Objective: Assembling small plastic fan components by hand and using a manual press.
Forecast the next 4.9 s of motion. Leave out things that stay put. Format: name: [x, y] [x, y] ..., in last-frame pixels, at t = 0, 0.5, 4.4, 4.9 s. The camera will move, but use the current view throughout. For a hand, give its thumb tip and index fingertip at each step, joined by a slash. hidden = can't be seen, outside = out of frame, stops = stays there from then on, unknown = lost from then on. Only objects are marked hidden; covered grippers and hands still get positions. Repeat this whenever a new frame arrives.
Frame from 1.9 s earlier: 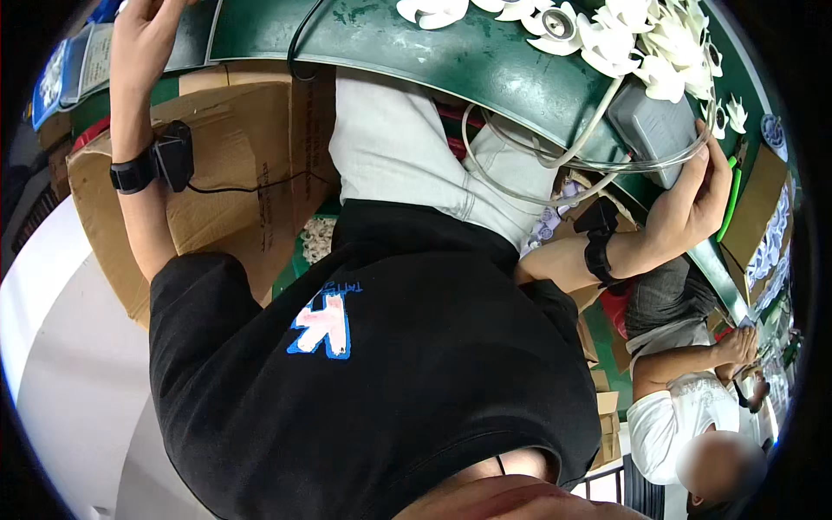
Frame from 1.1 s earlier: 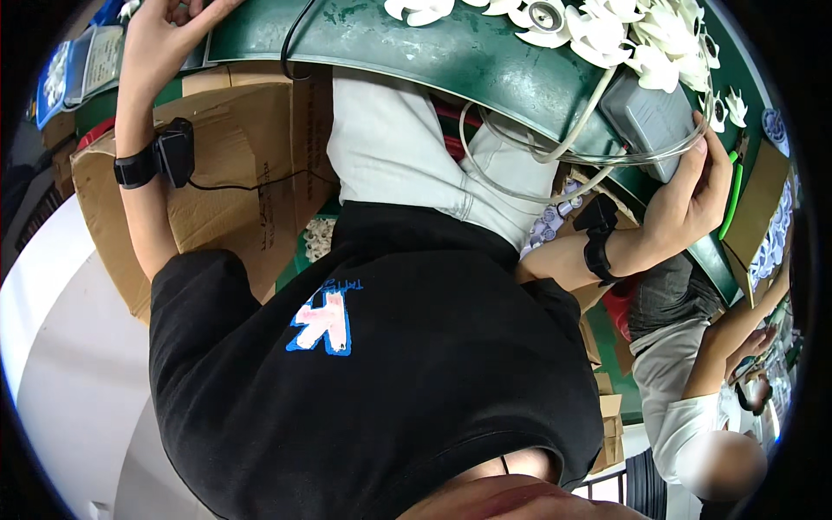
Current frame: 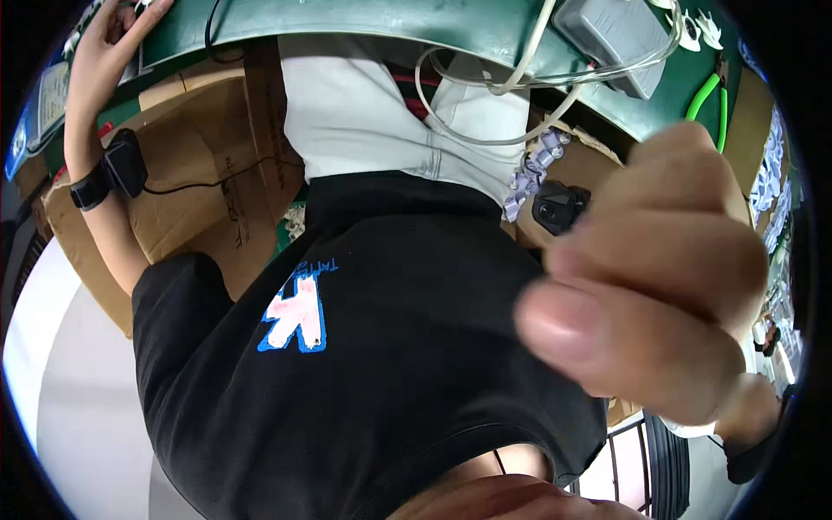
left hand: [147, 17]/outside [164, 16]/outside unknown
right hand: [619, 324]/[593, 242] outside/[478, 442] [709, 341]/[691, 335] [694, 344]/[670, 342]

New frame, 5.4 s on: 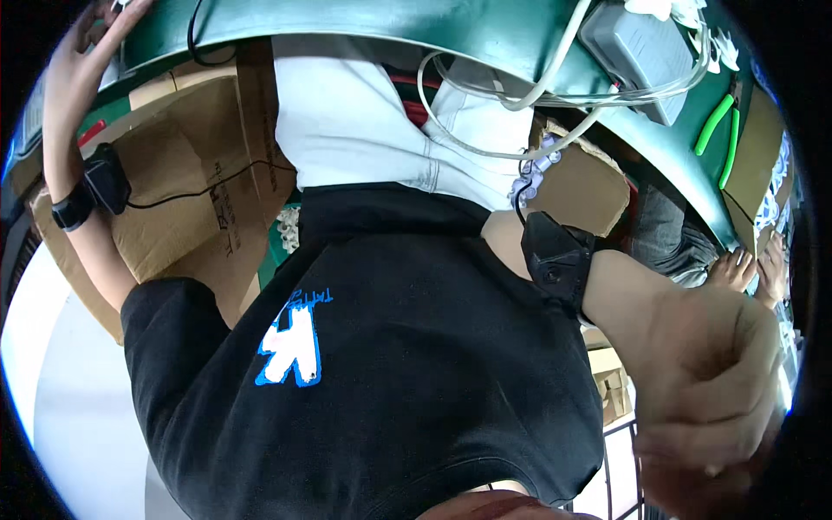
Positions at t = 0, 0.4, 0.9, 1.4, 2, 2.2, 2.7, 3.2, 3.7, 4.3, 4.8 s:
right hand: [754, 379]/[730, 389] [700, 102]/[725, 109] [642, 82]/[686, 41] [633, 85]/[678, 35] [660, 103]/[700, 54] [665, 104]/[697, 52] [663, 91]/[698, 54] [660, 93]/[688, 56] [651, 86]/[680, 54] stops

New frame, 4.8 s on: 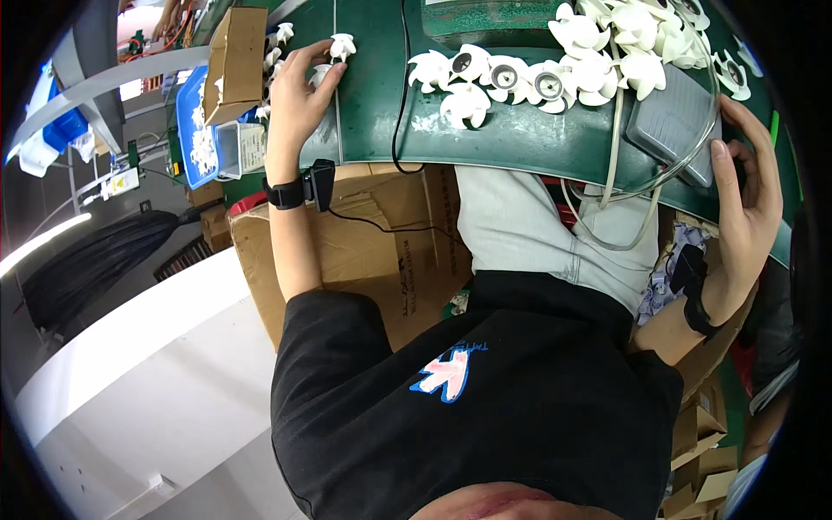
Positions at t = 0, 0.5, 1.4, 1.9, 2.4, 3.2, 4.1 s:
white plastic fan impeller: [342, 47] [347, 40] outside outside [424, 50] [378, 68] [378, 68]
white plastic fan impeller: hidden hidden hidden hidden [316, 75] [365, 7] outside
left hand: [344, 67]/[327, 42] [354, 53]/[335, 31] outside outside [436, 78]/[425, 23] [375, 30]/outside outside
right hand: [715, 139]/[721, 99] [714, 138]/[718, 101] [690, 154]/[713, 80] [692, 143]/[712, 76] [702, 143]/[716, 86] [702, 141]/[711, 87] [690, 136]/[705, 74]

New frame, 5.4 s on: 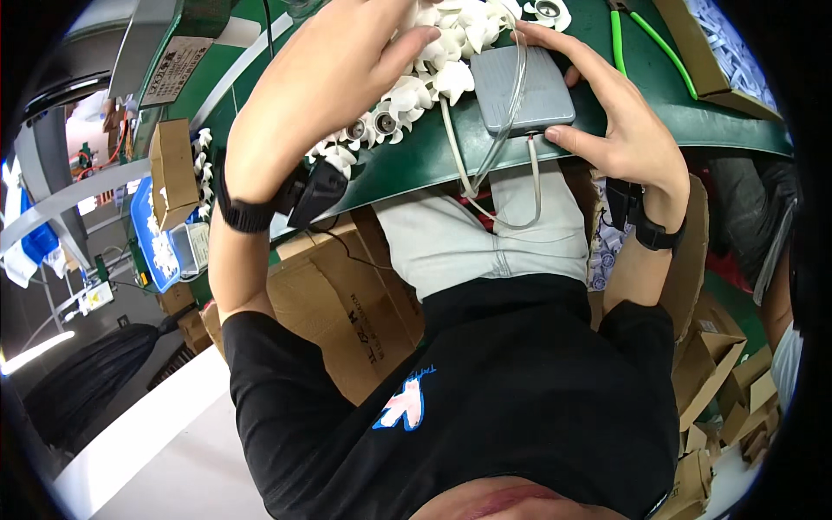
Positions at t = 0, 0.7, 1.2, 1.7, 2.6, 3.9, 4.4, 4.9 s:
gray pedal switch: [523, 88] [514, 89] [520, 89] [513, 94] [508, 96] [540, 94] [533, 92] [533, 92]
white plastic fan impeller: [229, 196] [229, 196] [229, 156] hidden hidden [360, 116] stops
left hand: [431, 44]/outside [245, 196]/[224, 179] [243, 163]/[226, 140] [311, 48]/[289, 25] [326, 48]/[300, 19] [242, 133]/[220, 120] [248, 140]/[233, 122] [319, 49]/[287, 28]
right hand: [562, 125]/[532, 29] [533, 118]/[496, 30] [533, 74]/[508, 22] [505, 48]/[490, 2] [509, 66]/[495, 4] [531, 72]/[511, 16] [526, 69]/[505, 14] [523, 68]/[502, 11]

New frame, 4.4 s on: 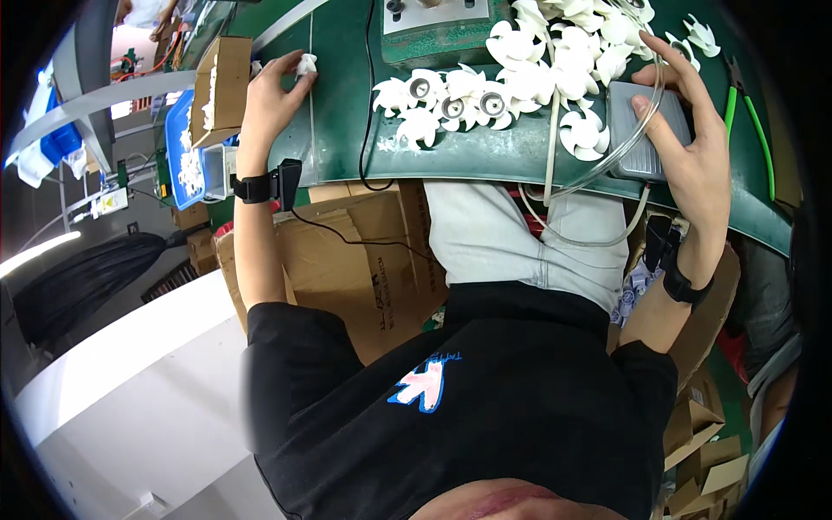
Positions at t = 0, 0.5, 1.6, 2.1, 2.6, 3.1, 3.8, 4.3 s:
white plastic fan impeller: [307, 64] hidden outside [516, 49] stops
white plastic fan impeller: hidden hidden hidden hidden [262, 76] [305, 60] outside outside
left hand: [314, 72]/[301, 50] outside [408, 10]/outside [452, 53]/[439, 12] [294, 89]/[270, 73] [317, 71]/[301, 48] [380, 13]/outside outside

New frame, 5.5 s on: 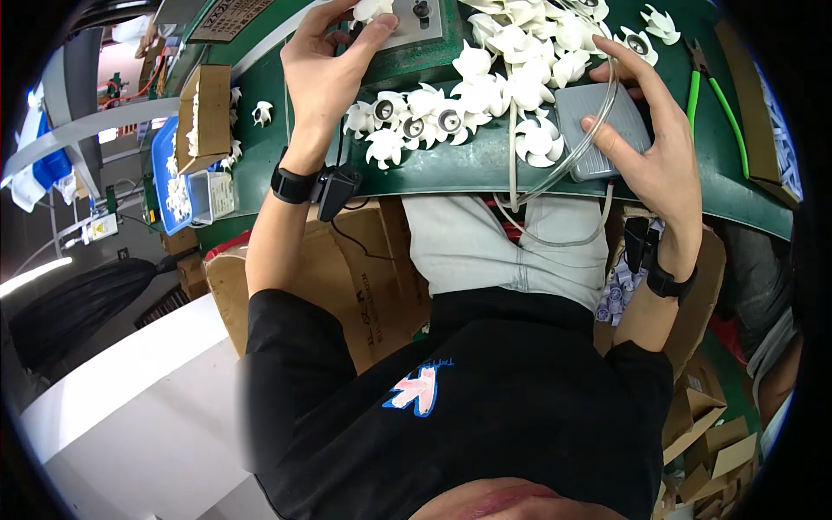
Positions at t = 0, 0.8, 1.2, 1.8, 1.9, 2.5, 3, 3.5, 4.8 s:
white plastic fan impeller: [373, 9] [463, 23] stops
white plastic fan impeller: [263, 113] [263, 113] [262, 112] [301, 74] [309, 71] [367, 20] [372, 20] [372, 17] hidden
left hand: [383, 19]/outside [447, 38]/outside [268, 103]/[256, 85] [308, 79]/[291, 75] [315, 81]/[298, 75] [383, 18]/outside [393, 36]/outside [396, 26]/outside [244, 107]/[210, 95]

